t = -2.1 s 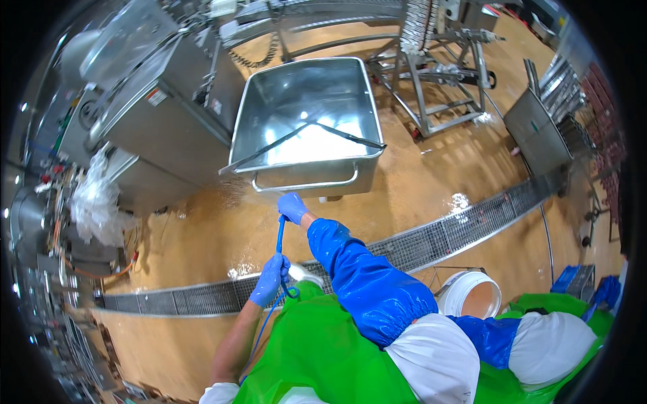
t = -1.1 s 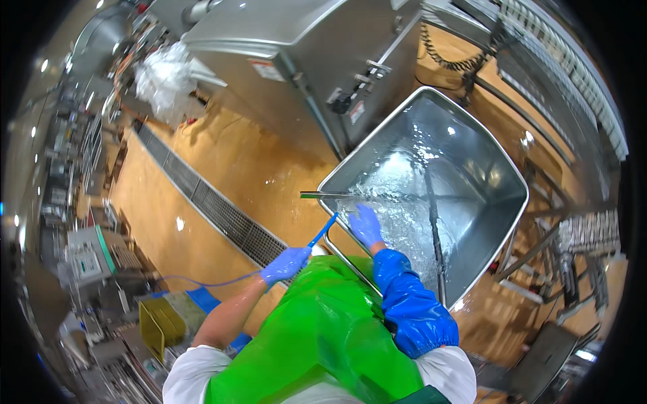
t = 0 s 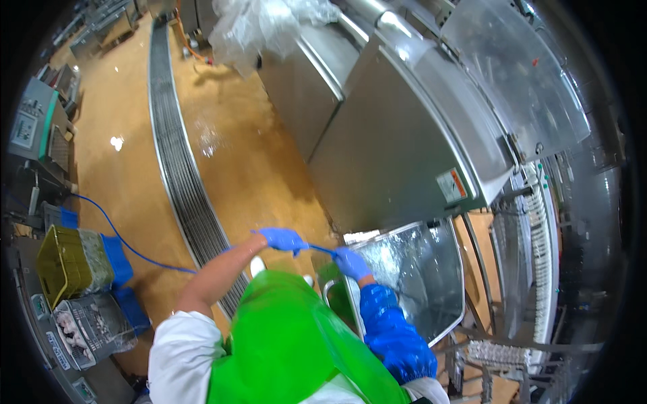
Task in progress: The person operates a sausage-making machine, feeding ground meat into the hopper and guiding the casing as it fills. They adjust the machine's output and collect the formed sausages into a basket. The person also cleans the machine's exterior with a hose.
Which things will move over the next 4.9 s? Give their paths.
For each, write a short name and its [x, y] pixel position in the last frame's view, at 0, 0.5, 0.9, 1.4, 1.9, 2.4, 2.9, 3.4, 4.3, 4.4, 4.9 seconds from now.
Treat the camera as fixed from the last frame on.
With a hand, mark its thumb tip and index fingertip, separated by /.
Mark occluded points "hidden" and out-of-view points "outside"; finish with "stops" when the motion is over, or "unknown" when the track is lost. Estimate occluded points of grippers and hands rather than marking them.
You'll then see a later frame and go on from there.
blue water hose: [317, 248] [314, 265] [306, 269] [312, 268] [236, 258] [338, 247] [337, 249] [347, 256] [352, 259] [281, 258] [306, 255]
left hand: [308, 248]/[294, 257] [303, 264]/[288, 272] [297, 271]/[282, 277] [299, 267]/[286, 274] [348, 275]/[335, 274] [333, 253]/[319, 250] [330, 249]/[322, 249] [344, 261]/[342, 252] [348, 263]/[334, 263] [352, 262]/[339, 261] [322, 239]/[313, 233]
right hand: [336, 258]/[335, 256] [330, 274]/[332, 274] [324, 278]/[330, 279] [329, 281]/[333, 281] [338, 268]/[339, 267] [341, 255]/[345, 258] [342, 255]/[345, 257] [351, 261]/[353, 259] [354, 269]/[357, 269] [346, 267]/[349, 267] [336, 268]/[342, 269]

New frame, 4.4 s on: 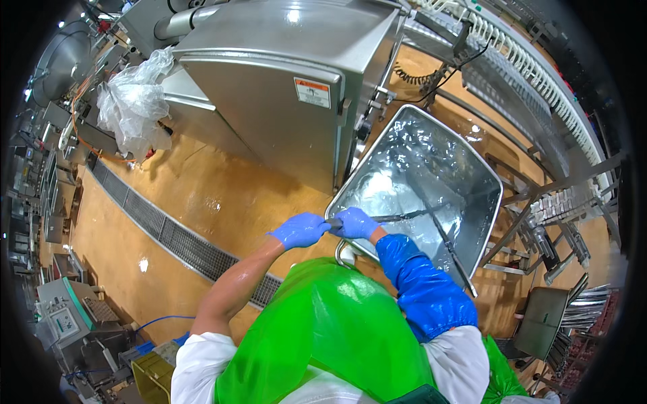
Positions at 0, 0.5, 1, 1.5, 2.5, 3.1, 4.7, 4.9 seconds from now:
blue water hose: [265, 265] [286, 247] [280, 251] [301, 240] [278, 277] [294, 268] [283, 298] [255, 294]
long steel tube: [386, 218] [385, 221] [385, 220] [382, 221] [383, 227] [390, 218] [355, 227] [349, 217]
left hand: [327, 224]/[320, 229] [281, 226]/[283, 223] [270, 225]/[294, 227] [288, 254]/[290, 253] [314, 254]/[300, 263] [319, 245]/[321, 263] [300, 270]/[308, 287] [293, 251]/[295, 265]
right hand: [336, 228]/[342, 224] [330, 235]/[338, 232] [334, 232]/[342, 229] [333, 235]/[339, 232] [359, 237]/[360, 237] [379, 215]/[381, 223] [362, 204]/[364, 203] [360, 207]/[369, 199]

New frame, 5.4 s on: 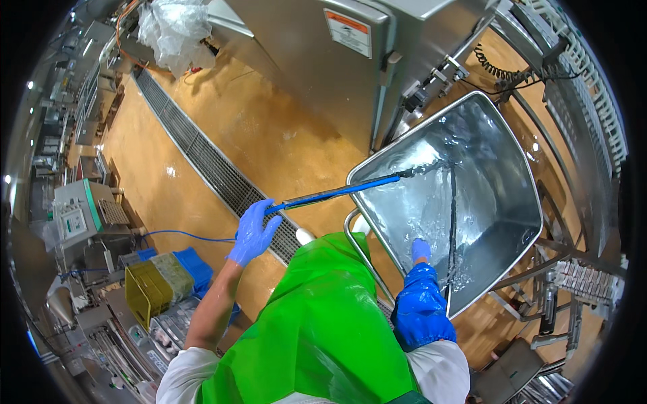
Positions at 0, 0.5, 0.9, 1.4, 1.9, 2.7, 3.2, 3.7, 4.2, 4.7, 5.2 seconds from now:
blue water hose: [261, 215] [274, 204] [274, 204] [274, 204] [274, 204] [274, 204] [274, 204] hidden hidden hidden hidden
long steel tube: [356, 188] [352, 202] hidden hidden hidden hidden hidden hidden hidden hidden hidden
left hand: [278, 219]/[270, 204] [264, 263]/[269, 260] [231, 305]/[238, 310] [261, 349]/[267, 349] [242, 342]/[251, 341] [194, 382]/[191, 382] [193, 377]/[192, 376] stops
right hand: [412, 241]/[413, 241] [263, 264]/[267, 269] [225, 282]/[232, 281] [189, 296]/[195, 296] [187, 322]/[194, 322] [141, 330]/[136, 326] [137, 303]/[136, 298] [136, 320]/[134, 316] [135, 314]/[133, 311] [133, 308]/[131, 304] [134, 312]/[133, 311]

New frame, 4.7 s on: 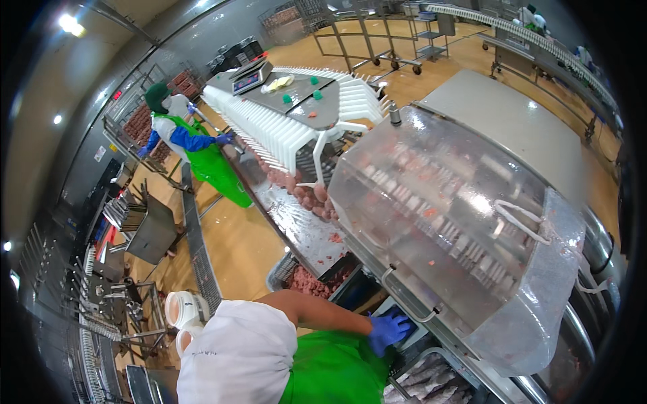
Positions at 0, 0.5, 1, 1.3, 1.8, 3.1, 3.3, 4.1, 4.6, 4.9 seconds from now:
left hand: [382, 353]/[405, 333] [380, 353]/[403, 336] [371, 344]/[392, 326] [370, 343]/[390, 325] [371, 343]/[390, 327] [377, 351]/[411, 330] [376, 351]/[411, 330] [380, 352]/[408, 330] [375, 352]/[398, 329] [373, 352]/[394, 329]

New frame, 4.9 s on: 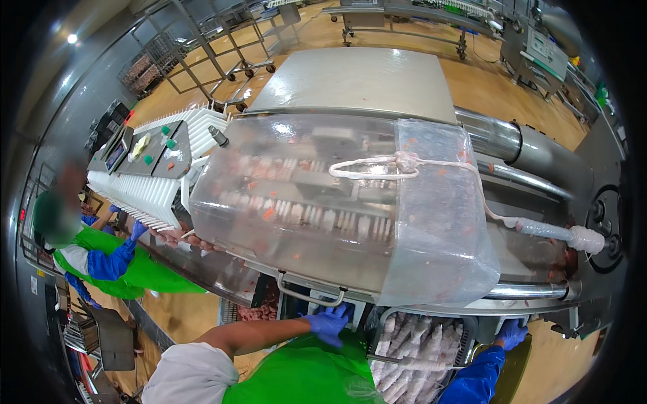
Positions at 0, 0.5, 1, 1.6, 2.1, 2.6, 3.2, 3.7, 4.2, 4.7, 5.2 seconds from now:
left hand: [337, 346]/[341, 317] [334, 345]/[341, 316] [334, 344]/[342, 316] [335, 345]/[340, 316] [334, 346]/[339, 313] [330, 341]/[338, 309] stops

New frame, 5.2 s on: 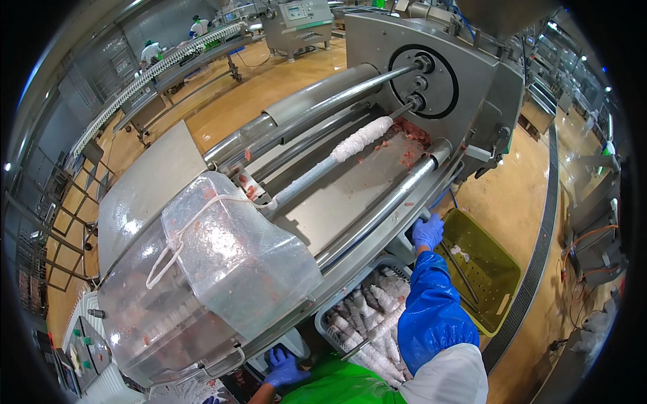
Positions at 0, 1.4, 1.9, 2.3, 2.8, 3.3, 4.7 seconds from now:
left hand: [312, 375]/[289, 350] [386, 380]/[386, 374] [458, 400]/[451, 395] [492, 370]/[484, 367] [524, 294]/[516, 297] [525, 252]/[519, 258] [457, 168]/[448, 158]
right hand: [422, 220]/[432, 218] [461, 400]/[460, 399] outside outside [537, 345]/[530, 352] [542, 301]/[541, 307] [483, 156]/[476, 161]

